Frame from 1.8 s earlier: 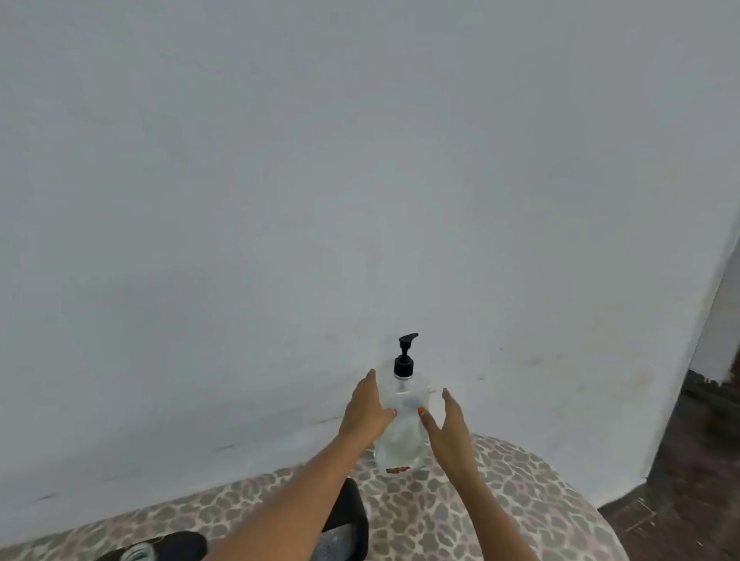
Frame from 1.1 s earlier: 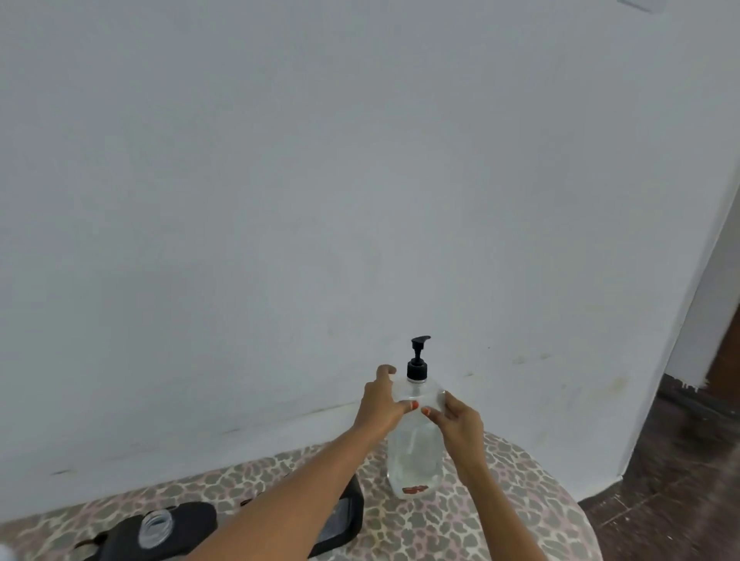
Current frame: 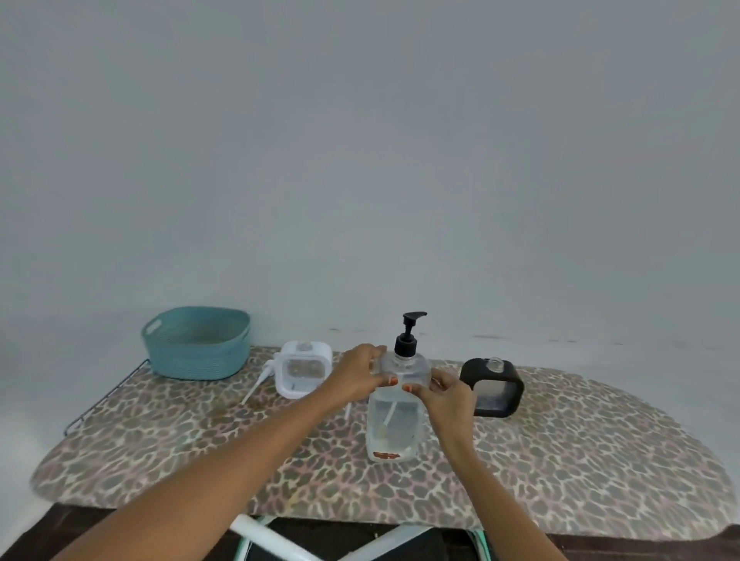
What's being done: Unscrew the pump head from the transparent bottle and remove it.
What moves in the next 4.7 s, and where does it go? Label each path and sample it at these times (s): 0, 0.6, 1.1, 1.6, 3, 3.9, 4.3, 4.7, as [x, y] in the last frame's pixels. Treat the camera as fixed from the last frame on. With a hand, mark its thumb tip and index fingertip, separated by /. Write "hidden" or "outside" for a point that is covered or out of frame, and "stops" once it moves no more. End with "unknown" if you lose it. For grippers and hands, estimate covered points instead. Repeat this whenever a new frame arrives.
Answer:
black pump head with long tube: [406, 340] [397, 357] [400, 351] [399, 351] [398, 357] [398, 355] [417, 317] [469, 270]
left hand: [399, 376]/[387, 346] [400, 396]/[389, 362] [404, 395]/[395, 363] [394, 397]/[389, 359] stops
right hand: [406, 383]/[417, 378] [389, 376]/[410, 365] [381, 354]/[394, 363] [379, 365]/[396, 370] [393, 370]/[387, 340] [386, 365]/[388, 345] [398, 324]/[406, 315] [447, 272]/[455, 263]

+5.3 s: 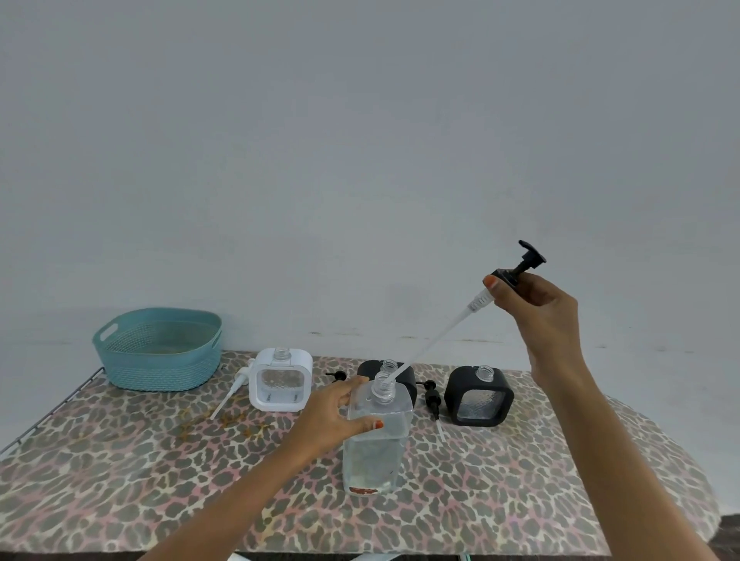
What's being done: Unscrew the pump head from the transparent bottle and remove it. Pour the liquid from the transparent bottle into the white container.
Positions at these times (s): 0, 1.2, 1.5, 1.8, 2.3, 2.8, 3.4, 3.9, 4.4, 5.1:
transparent bottle: [377, 440] [388, 436] [381, 436] [378, 438] [378, 435] [377, 428] [374, 439] [367, 409] [366, 409] [374, 408]
black pump head with long tube: [508, 276] [555, 480] [549, 475] stops
white square container: [280, 379] [280, 379] [280, 379] [280, 379] [280, 379] [283, 379] [267, 416] [266, 472] [284, 485] [284, 487]
left hand: [386, 423]/[370, 376] [397, 430]/[376, 377] [380, 424]/[371, 374] [383, 421]/[370, 375] [316, 364]/[317, 354] [285, 384]/[274, 350] [268, 417]/[254, 385] [272, 479]/[260, 426] [288, 492]/[279, 435] [286, 495]/[277, 441]
right hand: [488, 279]/[494, 270] [542, 463]/[552, 493] [498, 433]/[506, 444] [380, 456]/[396, 396] [365, 456]/[374, 413] [360, 478]/[373, 426] [355, 454]/[375, 408] [356, 438]/[378, 389] [356, 433]/[360, 386] [365, 431]/[361, 386]

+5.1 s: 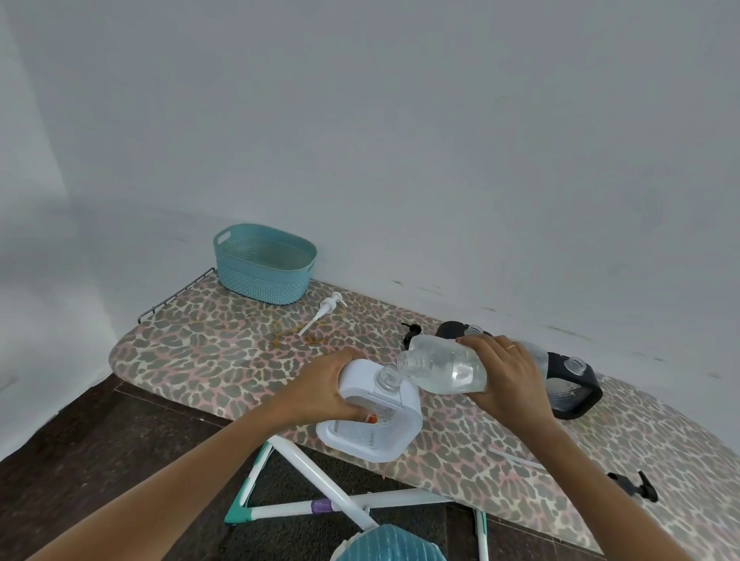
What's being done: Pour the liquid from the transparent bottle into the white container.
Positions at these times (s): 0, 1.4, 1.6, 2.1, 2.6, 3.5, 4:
transparent bottle: [468, 365] [475, 356] [477, 353] [480, 352] [483, 349] [485, 346] [488, 345]
right hand: [451, 384]/[463, 341] [464, 374]/[467, 332] [464, 374]/[468, 330] [471, 371]/[471, 328] [470, 368]/[474, 326] [475, 364]/[476, 323] [478, 362]/[477, 322]

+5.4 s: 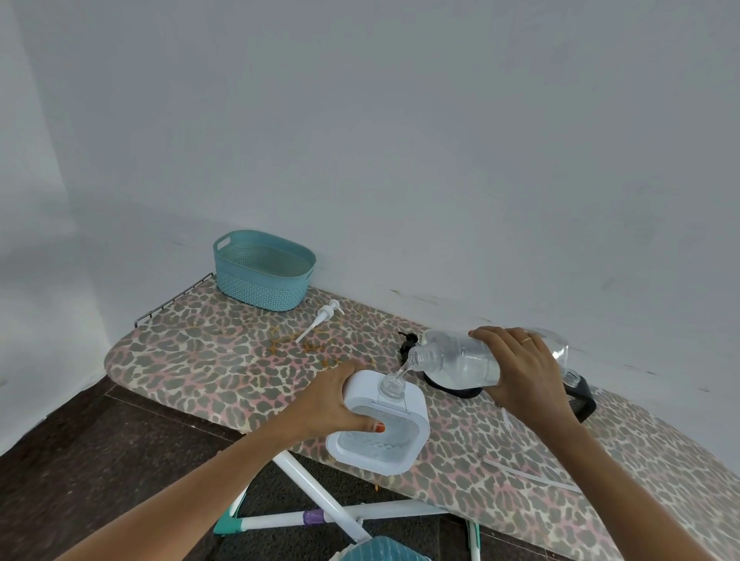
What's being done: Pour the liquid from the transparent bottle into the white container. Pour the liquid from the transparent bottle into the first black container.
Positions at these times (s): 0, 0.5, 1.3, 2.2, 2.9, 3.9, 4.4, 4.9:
transparent bottle: [487, 357] [476, 366] [463, 387] [461, 403] [475, 417] [485, 422] [486, 425] [467, 404]
white square container: [380, 423] [384, 422] [376, 375] [360, 329] stops
black square container: [458, 391] [458, 391] [458, 391] [458, 391] [458, 391] [472, 359] [443, 344] [375, 396]
left hand: [382, 427]/[375, 381] [386, 425]/[379, 378] [382, 383]/[372, 340] [357, 332]/[356, 302] [381, 312]/[378, 276] [461, 368]/[452, 338] [436, 352]/[420, 319] [372, 403]/[368, 356]
right hand: [479, 376]/[477, 333] [466, 389]/[470, 342] [444, 413]/[472, 374] [438, 420]/[466, 381] [451, 431]/[484, 393] [458, 431]/[492, 407] [460, 439]/[491, 406] [445, 422]/[475, 392]

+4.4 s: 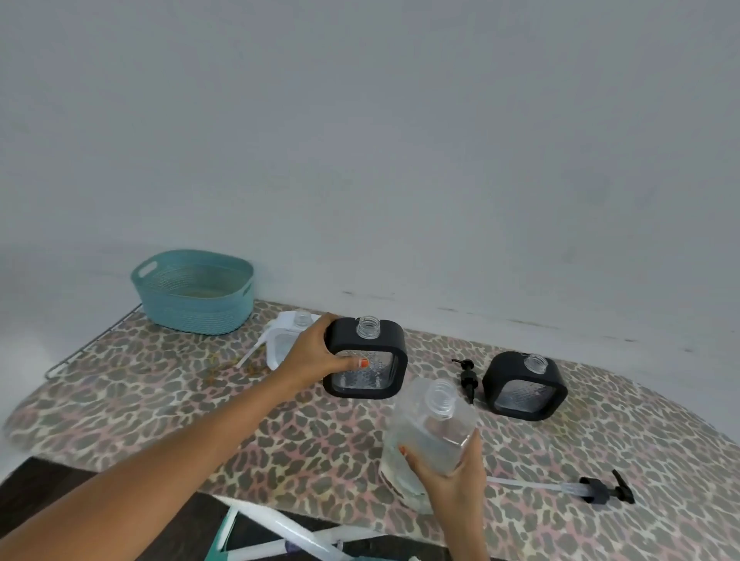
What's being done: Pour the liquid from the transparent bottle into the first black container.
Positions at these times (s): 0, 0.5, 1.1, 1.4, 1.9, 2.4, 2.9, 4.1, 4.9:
transparent bottle: [427, 443] [409, 419] [395, 398] [397, 399] [410, 387] [415, 385] [417, 382] [431, 373] [435, 373]
black square container: [365, 359] [280, 438] [275, 474] [278, 475] [277, 475] [280, 473] [277, 473] [290, 469] [295, 471]
left hand: [370, 364]/[353, 327] [297, 436]/[293, 381] [296, 469]/[294, 417] [299, 470]/[299, 417] [303, 467]/[300, 415] [305, 468]/[302, 414] [299, 467]/[302, 414] [309, 468]/[308, 414] [312, 471]/[311, 417]
right hand: [393, 468]/[436, 417] [385, 444]/[418, 403] [378, 418]/[394, 372] [383, 419]/[390, 373] [407, 410]/[395, 363] [410, 410]/[398, 362] [415, 411]/[400, 359] [429, 404]/[408, 351] [437, 403]/[412, 351]

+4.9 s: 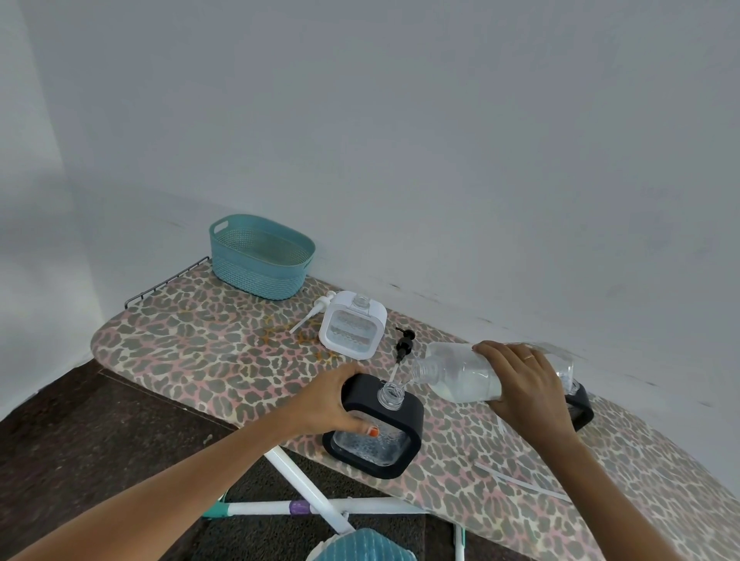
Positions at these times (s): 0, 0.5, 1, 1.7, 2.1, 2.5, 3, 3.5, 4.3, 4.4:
black square container: [375, 427] [375, 427] [375, 427] [377, 427] [377, 429] [378, 430] [379, 431] [382, 432] [387, 434] [388, 434]
left hand: [376, 433]/[371, 388] [377, 433]/[371, 389] [379, 433]/[372, 390] [376, 433]/[373, 389] [379, 437]/[375, 390] [381, 437]/[375, 391] [380, 436]/[375, 392] [385, 435]/[383, 391] stops
right hand: [485, 400]/[479, 348] [488, 400]/[480, 347] [494, 410]/[481, 348] [495, 404]/[486, 347] [496, 401]/[487, 346] [496, 402]/[486, 347] [495, 400]/[486, 348] [496, 405]/[488, 348] [495, 414]/[488, 355] [489, 414]/[484, 357]

